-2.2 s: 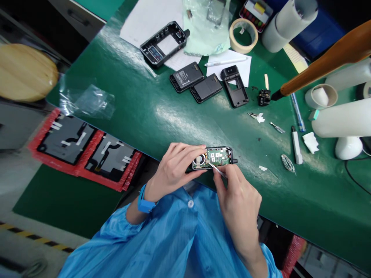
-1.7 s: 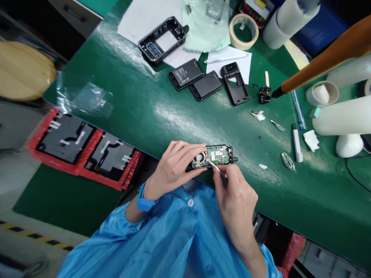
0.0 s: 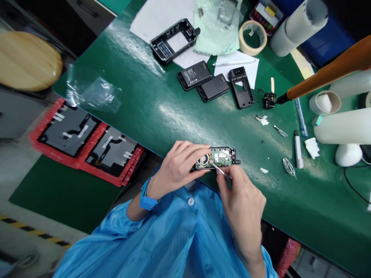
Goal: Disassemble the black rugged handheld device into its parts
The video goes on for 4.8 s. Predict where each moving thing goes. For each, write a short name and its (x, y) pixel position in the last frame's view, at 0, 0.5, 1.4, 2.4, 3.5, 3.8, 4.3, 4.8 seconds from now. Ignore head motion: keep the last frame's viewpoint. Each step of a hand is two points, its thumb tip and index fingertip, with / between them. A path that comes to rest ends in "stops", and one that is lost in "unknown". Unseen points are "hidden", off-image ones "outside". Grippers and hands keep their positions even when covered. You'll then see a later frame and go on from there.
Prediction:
metal tweezers: (225, 175) (225, 173) (225, 175) (224, 173) (230, 171) (223, 166) (221, 171) (222, 176)
left hand: (209, 166)/(210, 152) (209, 166)/(211, 152) (209, 167)/(215, 158) (206, 166)/(210, 161) (206, 165)/(217, 153) (206, 165)/(218, 150) (208, 166)/(218, 148) (213, 168)/(216, 152)
right hand: (224, 168)/(222, 177) (222, 167)/(222, 177) (221, 170)/(221, 176) (221, 169)/(220, 175) (221, 168)/(226, 171) (217, 164)/(217, 162) (216, 169)/(213, 162) (211, 171)/(209, 168)

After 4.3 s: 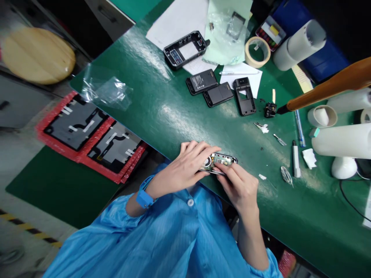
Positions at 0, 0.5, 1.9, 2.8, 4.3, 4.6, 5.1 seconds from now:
left hand: (209, 169)/(220, 152) (213, 171)/(217, 156) (210, 171)/(212, 156) (210, 169)/(211, 163) stops
right hand: (217, 172)/(213, 165) (212, 173)/(210, 170) (210, 178)/(209, 168) (221, 171)/(219, 175) (220, 168)/(217, 168) stops

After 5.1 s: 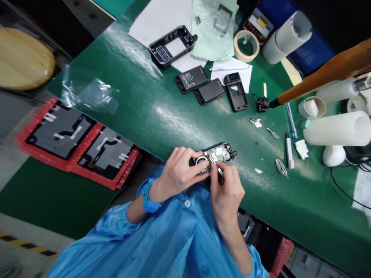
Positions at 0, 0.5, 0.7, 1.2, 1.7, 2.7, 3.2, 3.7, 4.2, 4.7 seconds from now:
metal tweezers: (220, 170) (218, 170) (219, 170) (217, 169) (242, 167) (263, 165) stops
orange electric screwdriver: (327, 73) (327, 73) (327, 73) (327, 73) (327, 73) (325, 73) (323, 95) outside outside outside
left hand: (210, 168)/(206, 162) (209, 167)/(207, 161) (208, 167)/(208, 162) (209, 167)/(207, 155) (206, 168)/(210, 152) (252, 120)/(251, 122) (247, 123)/(246, 123) (266, 128)/(263, 123) (288, 132)/(265, 135) (263, 136)/(257, 133)
right hand: (215, 166)/(212, 165) (213, 166)/(212, 166) (214, 166)/(212, 166) (214, 166)/(212, 166) (240, 164)/(238, 165) (321, 77)/(305, 80) (325, 78)/(308, 95) outside/(358, 102) unknown

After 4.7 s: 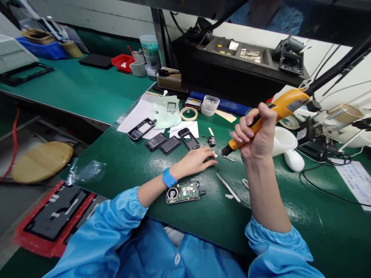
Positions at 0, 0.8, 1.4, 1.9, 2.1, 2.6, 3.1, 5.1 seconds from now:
orange electric screwdriver: (268, 117) (259, 122) (258, 119) (245, 126) (230, 137) (182, 168) (165, 168) (262, 149)
left hand: (215, 162)/(212, 160) (205, 155)/(205, 157) (215, 157)/(213, 157) (216, 158)/(211, 158) (214, 163)/(207, 159) (179, 190)/(177, 167) (177, 199)/(170, 175) (179, 194)/(179, 179)
right hand: (259, 99)/(252, 125) (239, 104)/(237, 129) (240, 106)/(238, 129) (230, 104)/(235, 132) (226, 104)/(231, 136) (198, 164)/(171, 177) (179, 161)/(155, 181) (298, 104)/(242, 142)

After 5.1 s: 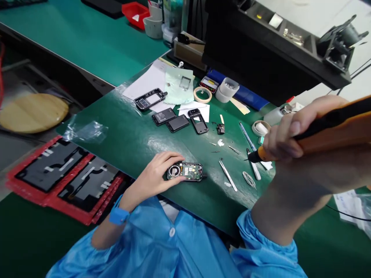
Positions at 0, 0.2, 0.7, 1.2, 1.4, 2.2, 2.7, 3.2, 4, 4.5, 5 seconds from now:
black device chassis with exposed green circuit board: (185, 171) (186, 172) (187, 168) (193, 168) stops
orange electric screwdriver: (328, 135) (294, 136) (265, 131) (254, 130) (234, 129) (207, 131) (195, 133) (193, 134) (201, 134) (206, 132) (204, 111)
left hand: (183, 173)/(184, 159) (178, 179)/(178, 161) (182, 174)/(178, 157) (186, 174)/(183, 157) (185, 174)/(183, 157) (186, 175)/(183, 156) (186, 174)/(184, 156) (186, 174)/(184, 156) (186, 173)/(184, 154) (185, 172)/(183, 154) (177, 161)/(176, 163)

